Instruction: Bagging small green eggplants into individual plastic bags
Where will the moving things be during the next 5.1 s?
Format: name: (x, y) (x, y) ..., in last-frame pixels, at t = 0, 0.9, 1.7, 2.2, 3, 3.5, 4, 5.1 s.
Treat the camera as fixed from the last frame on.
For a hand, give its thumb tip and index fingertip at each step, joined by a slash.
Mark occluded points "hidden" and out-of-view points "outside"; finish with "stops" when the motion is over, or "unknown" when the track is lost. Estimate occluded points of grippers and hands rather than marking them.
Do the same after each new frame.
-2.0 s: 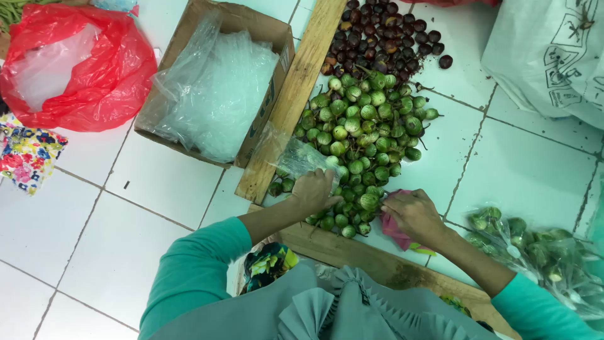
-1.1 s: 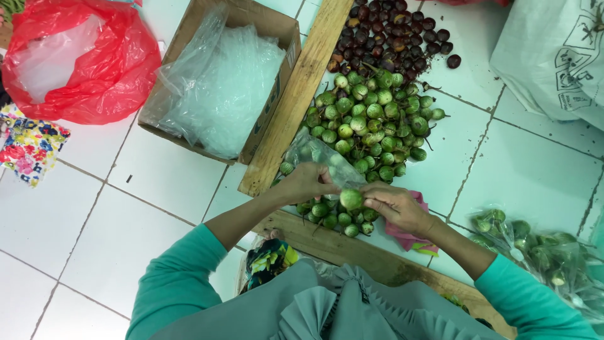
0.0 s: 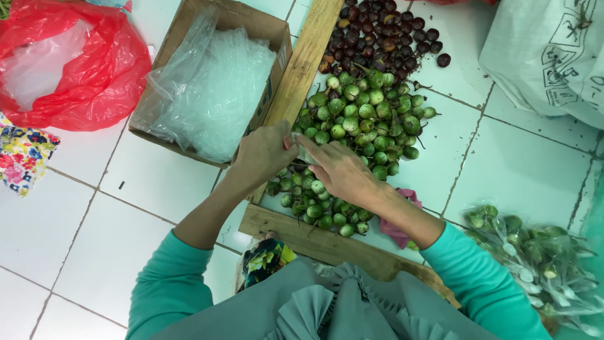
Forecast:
pink cloth with yellow trim: (400, 220) (393, 214) (457, 168) (410, 158) (437, 150) (418, 180) (399, 219) (399, 219)
small clear plastic bag: (296, 147) (296, 120) stops
small round green eggplant: hidden hidden (416, 113) (414, 129) (411, 161) (390, 157) (359, 174) (300, 109)
left hand: (296, 148)/(285, 148) (375, 90)/(389, 71) (412, 126)/(427, 83) (417, 167)/(424, 117) (405, 177)/(417, 148) (399, 172)/(391, 145) (362, 169)/(361, 175) (294, 131)/(288, 130)
right hand: (312, 165)/(298, 137) (397, 233)/(389, 205) (458, 173)/(459, 162) (412, 139)/(407, 142) (447, 139)/(437, 149) (418, 167)/(421, 160) (375, 183)/(373, 155) (304, 113)/(308, 109)

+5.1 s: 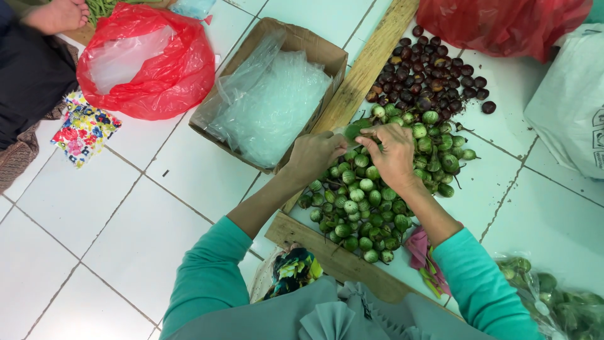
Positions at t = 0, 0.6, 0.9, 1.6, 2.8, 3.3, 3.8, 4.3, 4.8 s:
pink cloth with yellow trim: (424, 257) (424, 257) (424, 257) (424, 257) (430, 254) (447, 229) (428, 227) (426, 230) (432, 262)
small clear plastic bag: (345, 138) (339, 143) (334, 143) (332, 150) (361, 155) stops
small round green eggplant: (356, 131) (342, 135) hidden hidden hidden hidden hidden hidden hidden
small round green eggplant: hidden hidden hidden hidden hidden (397, 205) (403, 208) (407, 227) (398, 201)
left hand: (344, 151)/(339, 149) (331, 152)/(327, 149) (333, 150)/(330, 148) (324, 146)/(322, 143) (360, 192)/(370, 183) (397, 214)/(405, 191) (410, 204)/(405, 189) (412, 218)/(408, 221) (403, 190)/(394, 192)
right hand: (359, 136)/(364, 133) (344, 131)/(358, 135) (337, 136)/(347, 142) (348, 146)/(337, 143) (426, 240)/(425, 224) (449, 237)/(451, 211) (435, 220)/(437, 207) (427, 223)/(428, 208) (427, 227)/(429, 206)

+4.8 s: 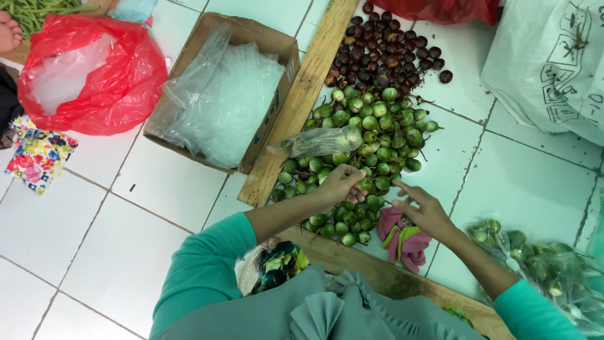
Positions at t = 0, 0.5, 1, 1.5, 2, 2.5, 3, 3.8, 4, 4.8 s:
small clear plastic bag: (320, 143) (317, 143) (317, 130) (290, 119) (344, 154) (354, 190) (346, 212) (333, 218) (340, 216) (332, 211)
small round green eggplant: (362, 182) (371, 138) hidden hidden hidden hidden hidden hidden hidden hidden
left hand: (365, 171)/(358, 173) (341, 149)/(348, 137) (312, 137)/(310, 131) (288, 129)/(264, 82) (355, 172)/(366, 168) (365, 208)/(369, 213) (370, 222)/(361, 227) (364, 219)/(353, 226) (358, 212)/(352, 224) (352, 200)/(346, 215)
right hand: (392, 204)/(393, 182) (370, 142)/(376, 127) (320, 126)/(314, 124) (293, 125)/(293, 126) (352, 156)/(343, 146) (399, 186)/(388, 170) (373, 195)/(363, 192) (371, 209)/(370, 209) (383, 212)/(381, 212) (370, 209)/(370, 216)

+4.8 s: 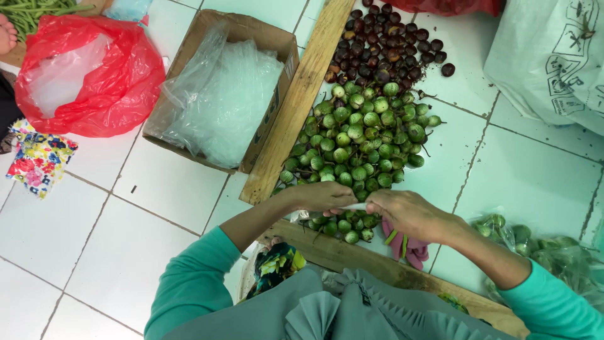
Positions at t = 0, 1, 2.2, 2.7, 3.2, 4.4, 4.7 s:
small clear plastic bag: (335, 210) (348, 177) (334, 170) (338, 168) (387, 173) (502, 227) (505, 216)
left hand: (354, 199)/(349, 213) (351, 165)/(346, 159) (342, 159)/(343, 160) (335, 157)/(344, 149) (388, 182)/(400, 152) (483, 252)/(501, 235) (411, 216)/(424, 206)
right hand: (373, 208)/(373, 214) (352, 168)/(351, 160) (347, 161)/(343, 136) (345, 152)/(347, 149) (399, 155)/(392, 153) (527, 248)/(515, 233) (468, 227)/(464, 215)

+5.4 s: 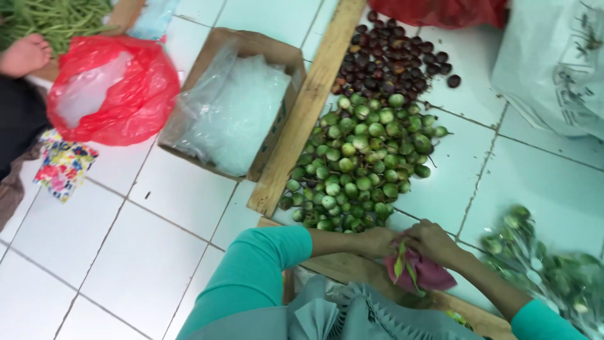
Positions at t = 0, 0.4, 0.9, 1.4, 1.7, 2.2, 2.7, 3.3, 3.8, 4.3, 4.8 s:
pink cloth with yellow trim: (415, 266) (407, 249) (407, 249) (407, 249) (407, 249) (415, 257) (434, 244) (385, 200) (430, 204) (394, 224) (411, 233)
small clear plastic bag: hidden hidden hidden (312, 120) (317, 162) stops
left hand: (399, 254)/(401, 244) (319, 128)/(327, 124) (261, 117)/(253, 116) (286, 141)/(280, 143) (295, 181)/(291, 173) (352, 204)/(355, 201) (369, 189)/(377, 187) (388, 192)/(392, 179) (378, 179)/(386, 175) (386, 219)/(395, 212) (362, 196)/(365, 207)
right hand: (402, 242)/(405, 241) (354, 191)/(348, 184) (299, 174)/(293, 170) (328, 144)/(324, 134) (371, 181)/(366, 173) (428, 257)/(402, 246) (450, 238)/(429, 224) (386, 220)/(387, 191) (446, 204)/(439, 194) (403, 222)/(396, 210) (406, 232)/(406, 210)

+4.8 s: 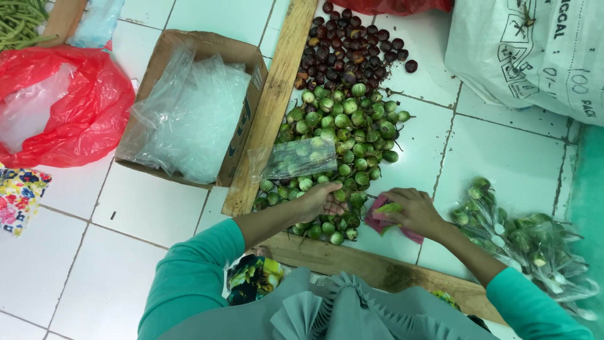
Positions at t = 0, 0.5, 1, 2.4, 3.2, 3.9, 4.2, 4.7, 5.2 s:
pink cloth with yellow trim: (391, 215) (392, 216) (392, 216) (392, 216) (392, 216) (396, 207) (395, 207) (395, 209) (360, 182)
small clear plastic bag: (294, 159) (294, 159) (292, 158) (293, 164) (299, 144) stops
small round green eggplant: (340, 195) (355, 184) (367, 183) (306, 141) (323, 137) (323, 137) (323, 137) (323, 137) hidden
left hand: (340, 186)/(344, 196) (345, 176)/(353, 164) (330, 158)/(334, 157) (291, 153)/(291, 149) (311, 196)/(313, 195) (317, 179)/(313, 171) (322, 172)/(320, 152) (323, 169)/(325, 157) (356, 207)/(357, 172)
right hand: (386, 215)/(383, 194) (367, 177)/(364, 183) (378, 179)/(374, 185) (303, 155)/(293, 141) (356, 150)/(347, 140) (404, 216)/(389, 203) (404, 216)/(387, 203) (407, 212)/(389, 203) (365, 210)/(348, 189)

